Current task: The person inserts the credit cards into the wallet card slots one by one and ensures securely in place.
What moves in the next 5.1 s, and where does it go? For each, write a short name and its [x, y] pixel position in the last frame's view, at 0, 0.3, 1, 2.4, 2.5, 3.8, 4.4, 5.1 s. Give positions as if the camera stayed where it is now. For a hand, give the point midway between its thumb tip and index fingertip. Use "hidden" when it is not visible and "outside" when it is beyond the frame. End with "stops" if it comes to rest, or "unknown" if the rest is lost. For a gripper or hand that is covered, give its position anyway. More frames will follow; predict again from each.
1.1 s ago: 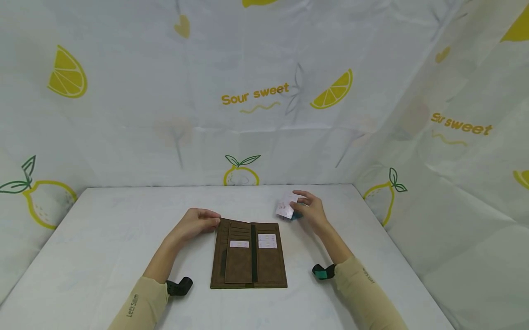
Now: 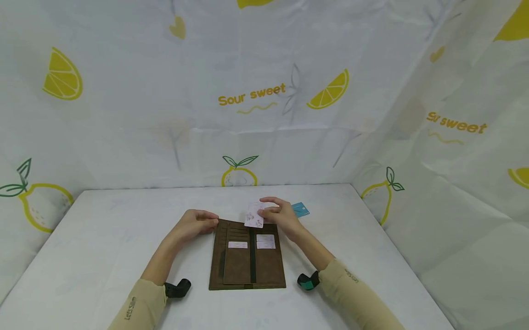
pale pink patterned card: [255, 214] [249, 218] [241, 225] [239, 227] [239, 228] [238, 231] [238, 234] [237, 237]
right hand: [266, 207] [259, 210] [251, 217] [249, 220] [249, 220] [249, 226] [249, 231] [248, 236]

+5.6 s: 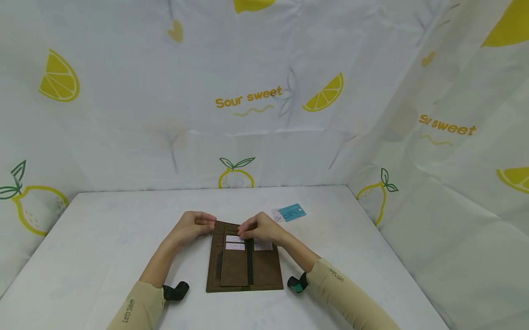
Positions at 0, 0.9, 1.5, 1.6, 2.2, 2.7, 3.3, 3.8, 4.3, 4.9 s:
teal card: [292, 213] [292, 212] [292, 212] [291, 212] [291, 211] [290, 211] [285, 210] [278, 213] [267, 218] [262, 222]
right hand: [244, 236] [275, 211] [301, 210] [301, 212] [301, 212] [301, 209] [296, 206] [288, 209] [278, 212] [272, 215]

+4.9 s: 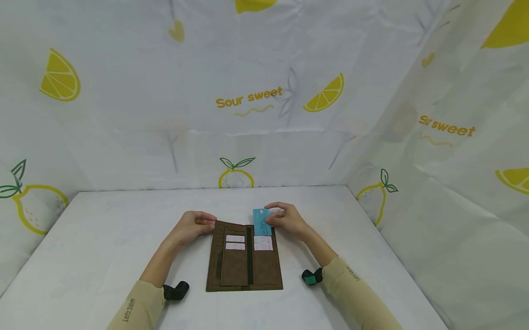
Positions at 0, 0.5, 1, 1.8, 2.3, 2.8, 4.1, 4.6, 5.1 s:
teal card: [262, 222] [261, 223] [262, 224] [262, 225] [262, 227] [261, 230] stops
right hand: [272, 215] [271, 217] [272, 218] [272, 220] [272, 225] [271, 228] [272, 231] [277, 219] [292, 209]

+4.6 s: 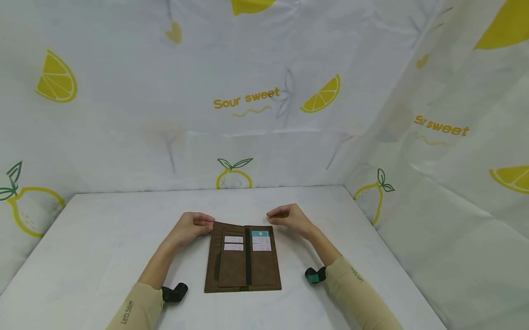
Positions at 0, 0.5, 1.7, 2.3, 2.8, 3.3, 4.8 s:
pale pink patterned card: [277, 213] [277, 213] [282, 214] [277, 211] [274, 212] [273, 212] [244, 220]
right hand: [275, 220] [290, 209] [295, 215] [291, 207] [290, 205] [284, 204] [249, 208]

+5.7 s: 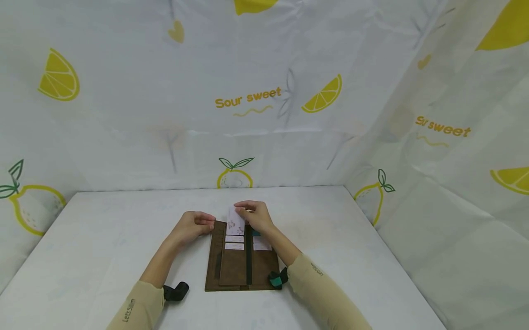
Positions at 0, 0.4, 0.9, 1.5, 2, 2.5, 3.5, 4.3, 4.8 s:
right hand: [241, 207] [239, 208] [237, 209] [240, 213] [239, 220] [238, 227] stops

